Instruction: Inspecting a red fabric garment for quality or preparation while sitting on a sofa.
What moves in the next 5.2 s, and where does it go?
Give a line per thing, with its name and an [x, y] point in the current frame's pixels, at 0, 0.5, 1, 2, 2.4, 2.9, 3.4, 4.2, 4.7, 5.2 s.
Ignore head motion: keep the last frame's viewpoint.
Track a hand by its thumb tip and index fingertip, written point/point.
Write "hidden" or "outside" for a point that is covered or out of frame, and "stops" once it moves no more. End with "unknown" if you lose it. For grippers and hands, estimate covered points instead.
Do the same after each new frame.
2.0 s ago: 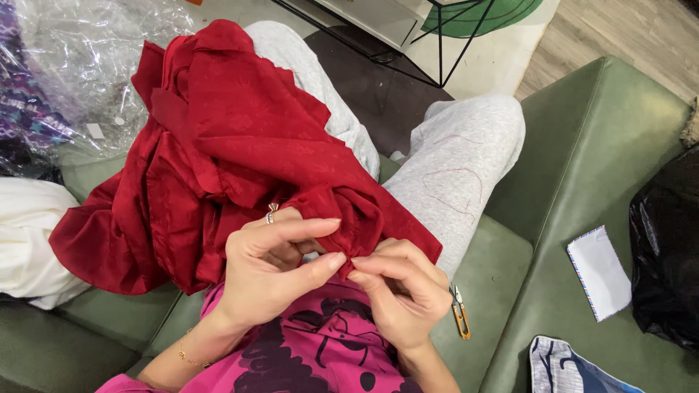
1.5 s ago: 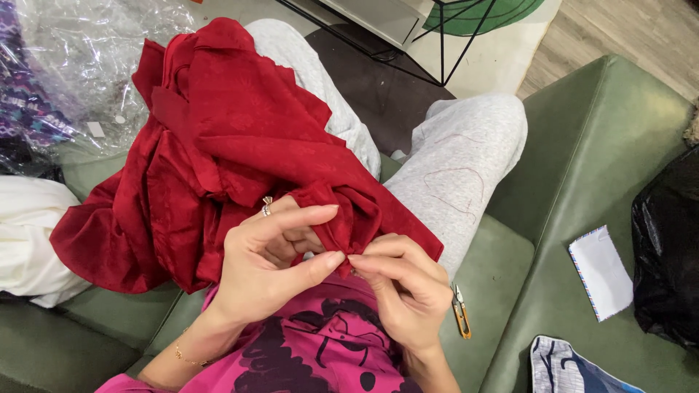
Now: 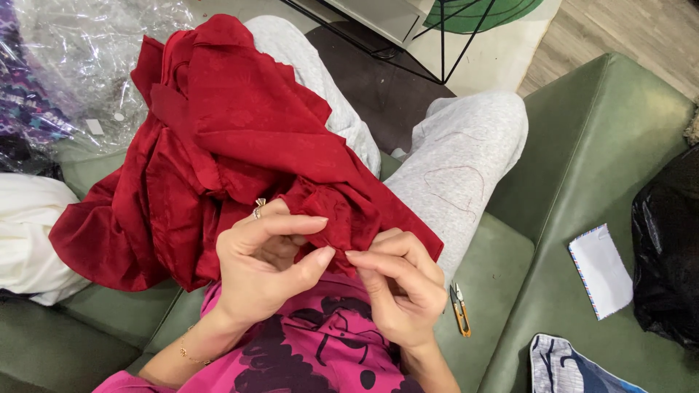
left hand: [333, 250]/[320, 220] [334, 257]/[322, 229] [334, 264]/[317, 242] [331, 270]/[327, 232] [357, 275]/[356, 223] [356, 252]/[369, 219] [363, 257]/[365, 212] [351, 235]/[347, 241] [347, 228]/[339, 206] [334, 213]/[340, 209]
right hand: [359, 262]/[353, 255] [357, 263]/[353, 259] [357, 268]/[353, 264] [361, 272]/[352, 269] [367, 244]/[365, 245] [371, 232]/[373, 235] [441, 186]/[435, 197] [384, 184]/[389, 190] [366, 199]/[371, 199] [359, 215]/[361, 214]

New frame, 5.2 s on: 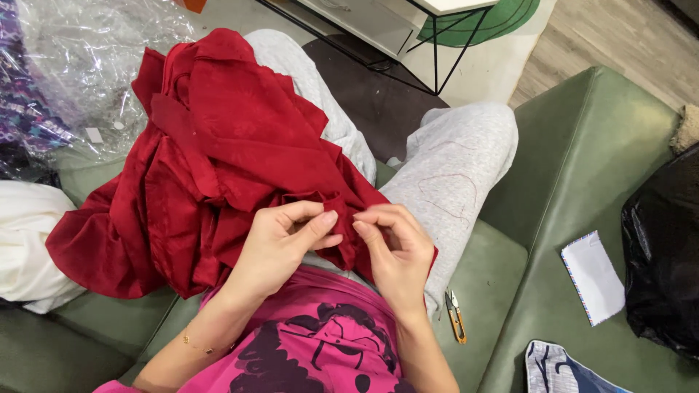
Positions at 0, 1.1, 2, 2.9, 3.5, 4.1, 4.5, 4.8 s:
left hand: [332, 218]/[338, 214] [335, 224]/[338, 227] [334, 229]/[338, 228] [335, 232]/[338, 230] [344, 240]/[337, 231] [339, 235]/[340, 231] [339, 243]/[340, 238] [340, 244]/[342, 243]
right hand: [356, 219]/[358, 218] [356, 241]/[352, 229] [349, 247]/[353, 236] [350, 244]/[353, 238] [351, 245]/[356, 241] [354, 247]/[358, 241] [360, 247]/[360, 250] [362, 250]/[360, 253]

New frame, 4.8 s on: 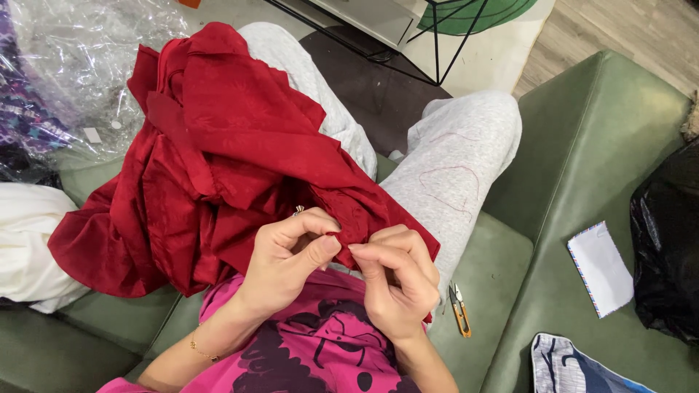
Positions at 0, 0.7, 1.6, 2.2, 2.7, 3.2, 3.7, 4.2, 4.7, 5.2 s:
red fabric garment: [232, 169] [232, 168] [231, 169] [229, 172] [225, 177] [225, 178] [231, 185] [228, 189] stops
left hand: [337, 242]/[340, 241] [341, 245]/[342, 237] [339, 258]/[341, 249] [346, 243]/[345, 248] [352, 245]/[351, 250] [360, 245]/[360, 239] [364, 240]/[367, 231] [337, 230]/[353, 191] [349, 244]/[343, 178] [336, 229]/[329, 174]
right hand: [359, 248]/[357, 251] [351, 255]/[356, 251] [354, 251]/[356, 259] [327, 257]/[366, 255] [377, 218]/[378, 226] [470, 170]/[462, 182] [517, 155]/[516, 153] [518, 144]/[514, 141] [517, 143]/[511, 141] [518, 134]/[518, 137]

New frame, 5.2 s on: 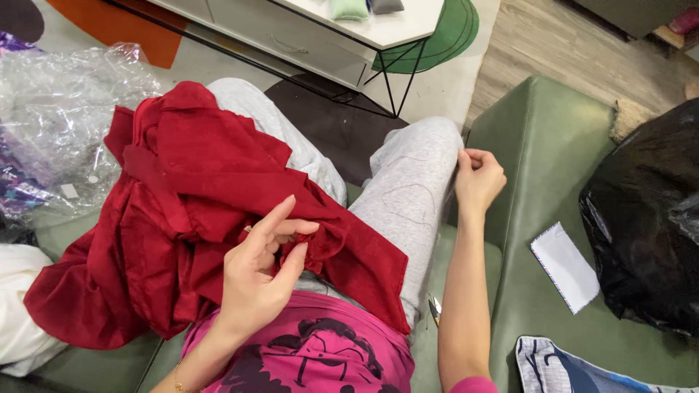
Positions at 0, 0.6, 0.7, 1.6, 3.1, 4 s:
red fabric garment: [199, 223] [186, 223] [184, 223] [195, 236] [188, 238] [185, 232]
left hand: [303, 248]/[291, 200] [300, 256]/[245, 196] [302, 256]/[250, 197] [280, 222]/[300, 209] [303, 240]/[305, 206] [276, 235]/[289, 221]
right hand: [463, 152]/[464, 155] [306, 247]/[303, 224] [308, 241]/[308, 241] [412, 231]/[402, 234] [322, 240]/[319, 228] [291, 237]/[295, 213]

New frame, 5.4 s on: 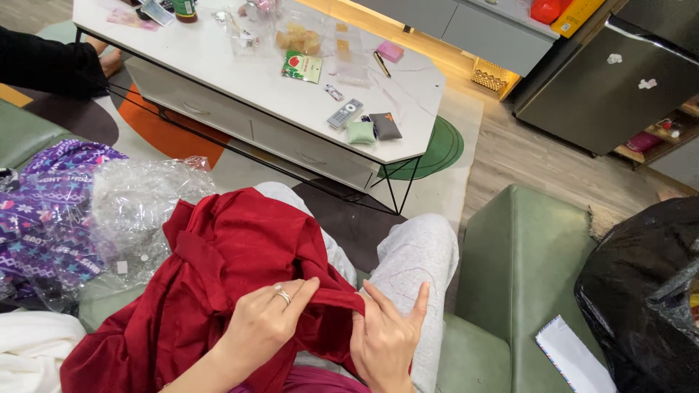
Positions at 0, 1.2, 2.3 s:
left hand: [296, 286]/[313, 280] [259, 262]/[271, 242] [280, 304]/[263, 300]
right hand: [363, 305]/[354, 301] [400, 311]/[383, 310] [370, 327]/[357, 292]

